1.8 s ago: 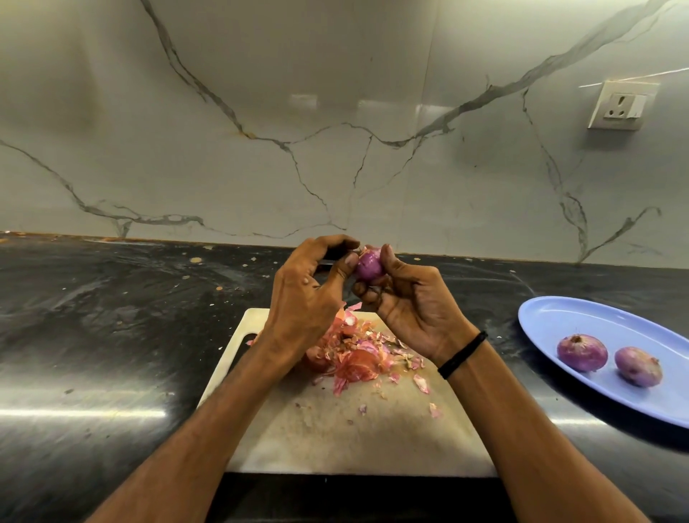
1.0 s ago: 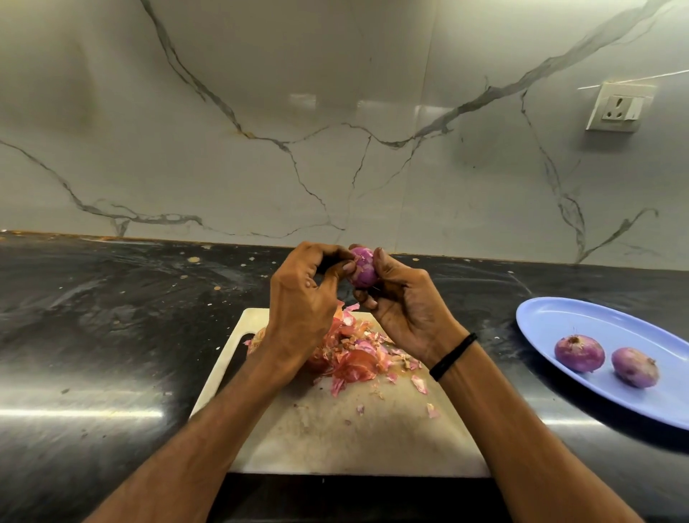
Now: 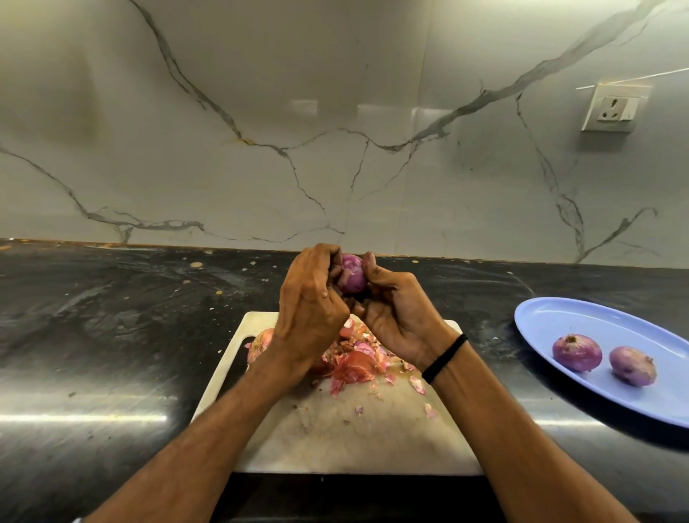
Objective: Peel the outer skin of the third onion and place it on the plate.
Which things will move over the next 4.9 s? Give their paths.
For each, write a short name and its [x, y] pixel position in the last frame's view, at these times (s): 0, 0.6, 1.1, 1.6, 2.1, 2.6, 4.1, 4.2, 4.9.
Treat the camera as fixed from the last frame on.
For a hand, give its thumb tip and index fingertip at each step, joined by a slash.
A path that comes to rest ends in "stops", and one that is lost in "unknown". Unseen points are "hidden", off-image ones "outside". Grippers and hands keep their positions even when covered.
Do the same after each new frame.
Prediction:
purple onion: [351, 274] [346, 275] [355, 271] [357, 276] [357, 280] [359, 272] [361, 267] [365, 266] [363, 273]
left hand: [322, 278]/[335, 261] [309, 267]/[325, 258] [325, 258]/[333, 242] [341, 269]/[341, 257] [333, 275]/[339, 264] [332, 282]/[343, 267] [318, 277]/[332, 263] [301, 269]/[318, 260] [348, 274]/[349, 250]
right hand: [364, 256]/[339, 267] [363, 259]/[337, 271] [375, 245]/[345, 266] [372, 246]/[345, 268] [369, 251]/[345, 273] [369, 246]/[346, 266] [372, 244]/[344, 272] [375, 243]/[348, 268] [368, 250]/[346, 270]

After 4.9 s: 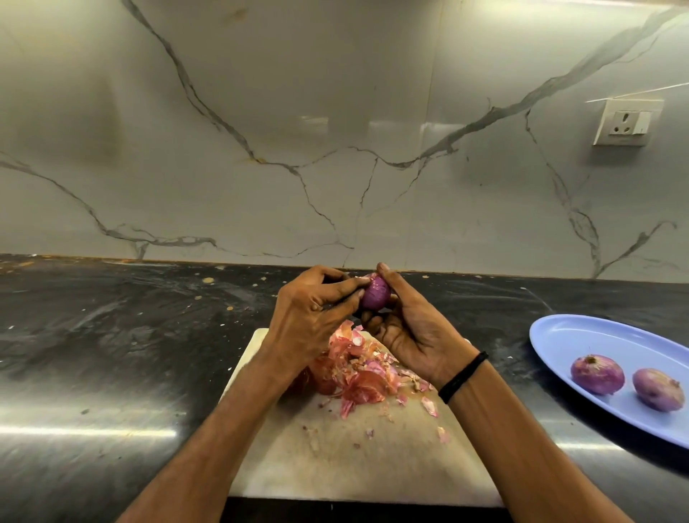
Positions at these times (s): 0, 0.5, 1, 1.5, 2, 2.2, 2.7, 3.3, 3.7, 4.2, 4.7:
purple onion: [374, 291] [368, 292] [371, 287] [361, 296] [364, 288] [360, 290] [371, 280] [364, 282] [356, 282] [364, 276] [367, 275]
left hand: [359, 292]/[359, 268] [362, 299]/[351, 281] [355, 279]/[353, 264] [342, 289]/[350, 281] [348, 278]/[345, 259] [342, 281]/[340, 267] [323, 276]/[338, 275] [346, 279]/[344, 259] [335, 282]/[341, 274] [335, 276]/[335, 262] [351, 278]/[345, 259]
right hand: [378, 268]/[356, 287] [371, 270]/[349, 288] [380, 265]/[363, 281] [363, 276]/[344, 291] [372, 271]/[355, 278] [367, 278]/[353, 277] [383, 264]/[364, 272] [382, 274]/[355, 271] [369, 276]/[351, 267] [378, 273]/[362, 260] [386, 269]/[363, 262]

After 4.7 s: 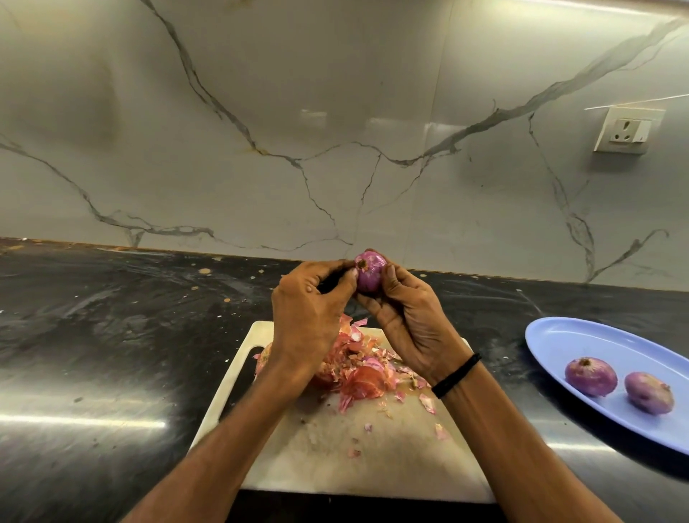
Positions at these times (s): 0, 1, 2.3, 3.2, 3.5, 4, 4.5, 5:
purple onion: [370, 271] [362, 284] [361, 273] [402, 287] [454, 308] [577, 358] [528, 374] [508, 380]
left hand: [354, 273]/[349, 253] [355, 285]/[350, 273] [352, 275]/[347, 274] [342, 273]/[333, 291] [366, 296]/[362, 312] [528, 357]/[520, 336] [516, 390]/[507, 356] [498, 392]/[481, 370]
right hand: [389, 265]/[366, 258] [377, 278]/[359, 269] [358, 287]/[365, 257] [420, 262]/[392, 278] [480, 283]/[441, 301] [618, 339]/[558, 345] [543, 339]/[500, 351] [511, 348]/[502, 369]

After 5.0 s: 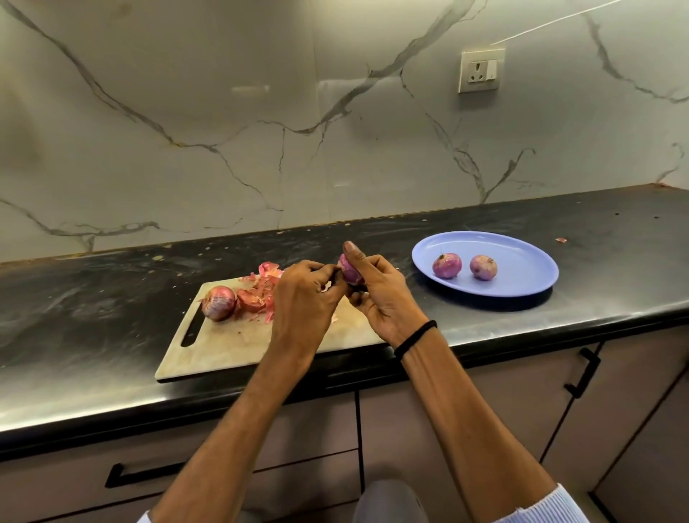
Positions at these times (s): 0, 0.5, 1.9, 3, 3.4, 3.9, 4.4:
purple onion: [351, 269] [354, 282] [343, 297] [351, 291] stops
left hand: [344, 277]/[336, 267] [345, 276]/[349, 280] [345, 296]/[333, 299] [343, 296]/[343, 292] [330, 294]/[330, 304] [332, 307]/[329, 287] [328, 304]/[317, 294]
right hand: [345, 248]/[351, 264] [347, 263]/[341, 275] [331, 279]/[347, 297] [346, 274]/[351, 291] [344, 276]/[346, 291] [344, 271]/[341, 297] [348, 273]/[344, 290]

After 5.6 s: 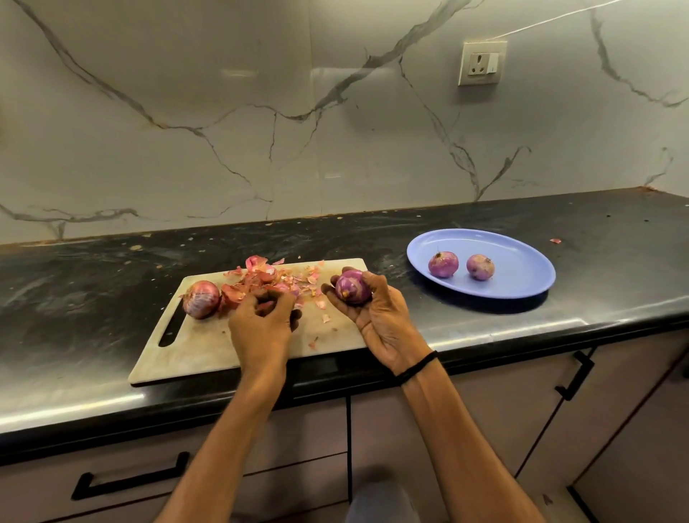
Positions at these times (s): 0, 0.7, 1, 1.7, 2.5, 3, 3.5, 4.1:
purple onion: [353, 287] [359, 288] [356, 289] [351, 290] [364, 286] [377, 283] [362, 292] [353, 297]
left hand: [289, 292]/[283, 287] [341, 299]/[337, 278] [342, 303]/[340, 283] [348, 305]/[338, 293] [335, 290]/[331, 297] [301, 297]/[293, 307] [353, 292]/[370, 273] [334, 289]/[344, 274]
right hand: [357, 271]/[340, 276] [367, 257]/[341, 278] [366, 251]/[342, 281] [355, 259]/[346, 277] [377, 261]/[358, 276] [382, 268]/[361, 273] [373, 265]/[351, 273] [363, 268]/[342, 280]

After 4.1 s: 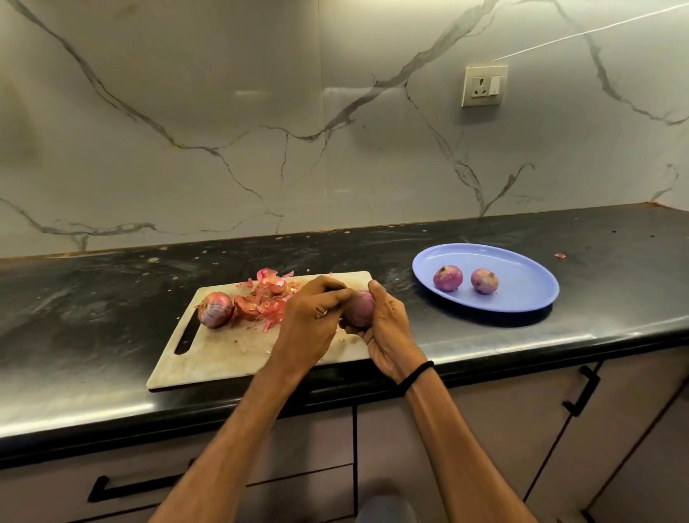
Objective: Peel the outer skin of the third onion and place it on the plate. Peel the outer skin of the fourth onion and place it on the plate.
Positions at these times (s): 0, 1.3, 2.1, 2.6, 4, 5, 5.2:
purple onion: [360, 308] [476, 290] stops
reddish onion with papery skin: [215, 310] [215, 310] [216, 307] [235, 263] [241, 256] [258, 259] [258, 260]
left hand: [341, 301]/[351, 287] [321, 313]/[309, 269] [225, 320]/[209, 284] [246, 280]/[234, 244] [239, 261]/[240, 245] [222, 279]/[232, 268] [255, 271]/[232, 243]
right hand: [369, 281]/[350, 292] [467, 289]/[480, 282] [268, 285]/[270, 278] [242, 260]/[243, 251] [252, 257]/[251, 244] [260, 250]/[257, 253] [263, 249]/[257, 255]

